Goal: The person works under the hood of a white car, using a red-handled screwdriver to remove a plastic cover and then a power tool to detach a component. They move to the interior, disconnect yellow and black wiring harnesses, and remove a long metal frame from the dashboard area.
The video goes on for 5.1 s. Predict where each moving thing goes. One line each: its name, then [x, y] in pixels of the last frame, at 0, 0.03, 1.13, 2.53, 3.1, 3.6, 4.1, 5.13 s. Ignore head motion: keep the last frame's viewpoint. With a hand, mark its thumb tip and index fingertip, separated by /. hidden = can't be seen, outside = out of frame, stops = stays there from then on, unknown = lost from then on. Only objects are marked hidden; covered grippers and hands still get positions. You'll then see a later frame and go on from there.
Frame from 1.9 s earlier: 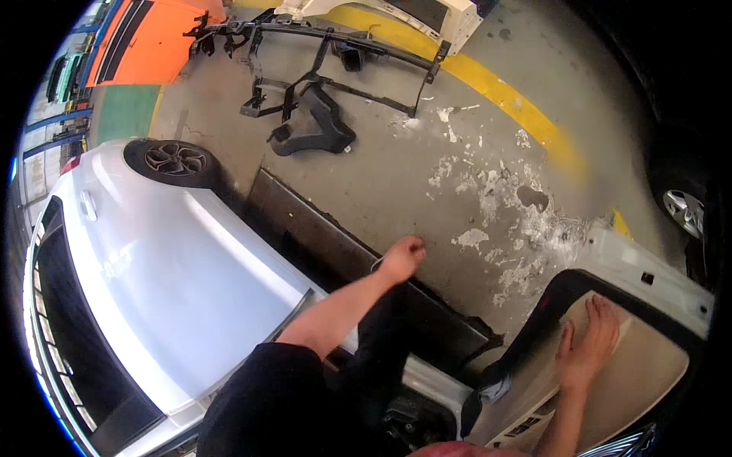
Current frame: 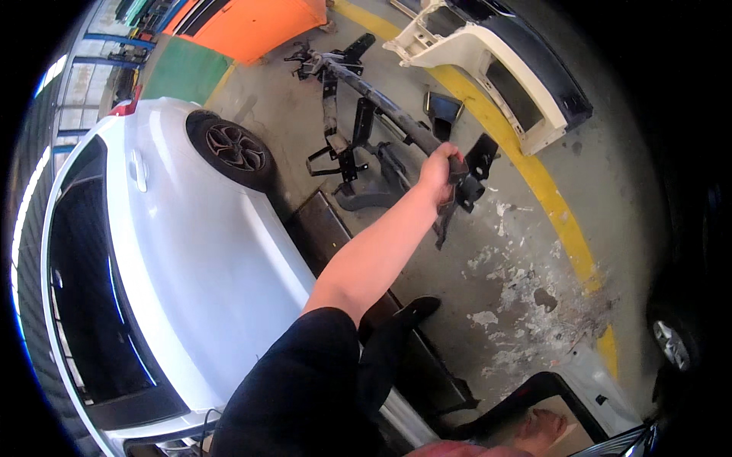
long dark metal dashboard support frame: [373, 98] [373, 99] [364, 149] [403, 231] [386, 318] [380, 379] [380, 394] outside
left hand: [455, 148]/[458, 158] [454, 149]/[457, 160] [436, 280]/[433, 308] [376, 179]/[373, 181] [384, 251]/[380, 241] [386, 310]/[382, 300] [373, 384]/[375, 372] outside
right hand: [526, 413]/[539, 401] [526, 414]/[540, 401] [417, 353]/[455, 327] [458, 427]/[462, 413] outside outside outside outside

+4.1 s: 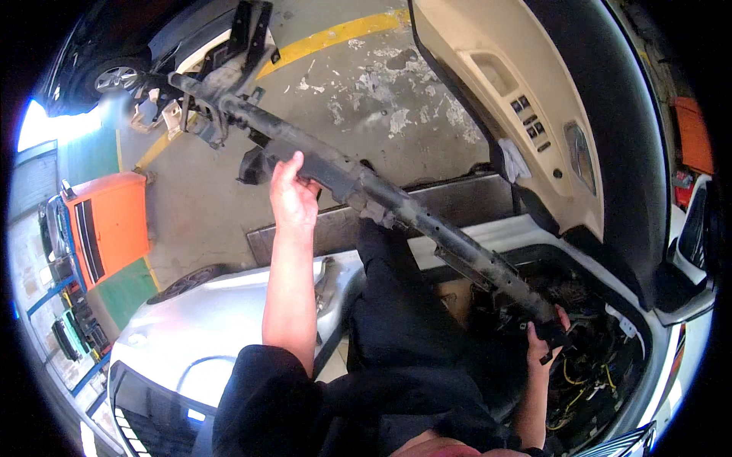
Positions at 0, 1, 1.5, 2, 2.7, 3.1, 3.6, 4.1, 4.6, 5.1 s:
long dark metal dashboard support frame: [366, 185] [552, 302] [623, 286] [598, 290] [495, 292] [503, 358] [499, 356] [498, 354] [505, 303] [496, 288]
left hand: [299, 155]/[297, 154] [465, 255]/[468, 242] unknown
right hand: [532, 322]/[557, 306] [572, 402]/[592, 403] [565, 433]/[584, 433] [554, 434]/[569, 431] [544, 423]/[552, 416] [517, 436]/[530, 432] [499, 366]/[515, 351] [500, 366]/[512, 358] [501, 346]/[504, 341] [501, 365]/[504, 360]

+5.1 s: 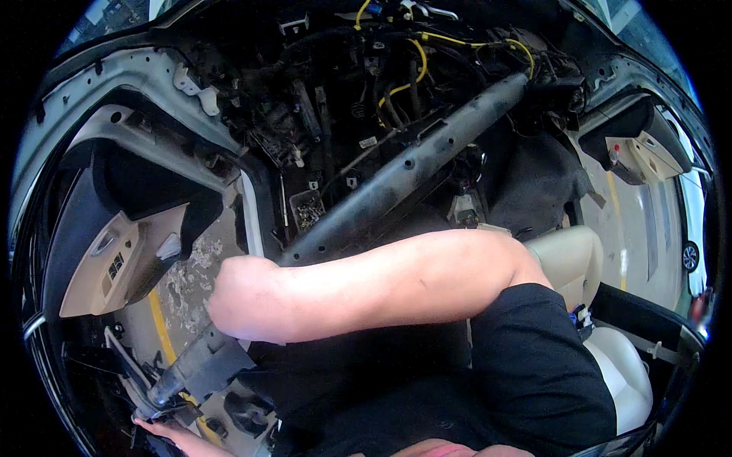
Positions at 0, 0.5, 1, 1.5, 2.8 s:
long dark metal dashboard support frame: [292, 258] [293, 260] [427, 169] [536, 175] [599, 215]
left hand: [137, 418]/[140, 403] [109, 406]/[108, 388] [108, 369]/[113, 342] [168, 347]/[175, 323] [190, 373]/[189, 322]
right hand: [257, 319]/[255, 312] [345, 276]/[344, 268] [547, 144]/[533, 119] [553, 180]/[539, 162] [606, 201]/[607, 188]

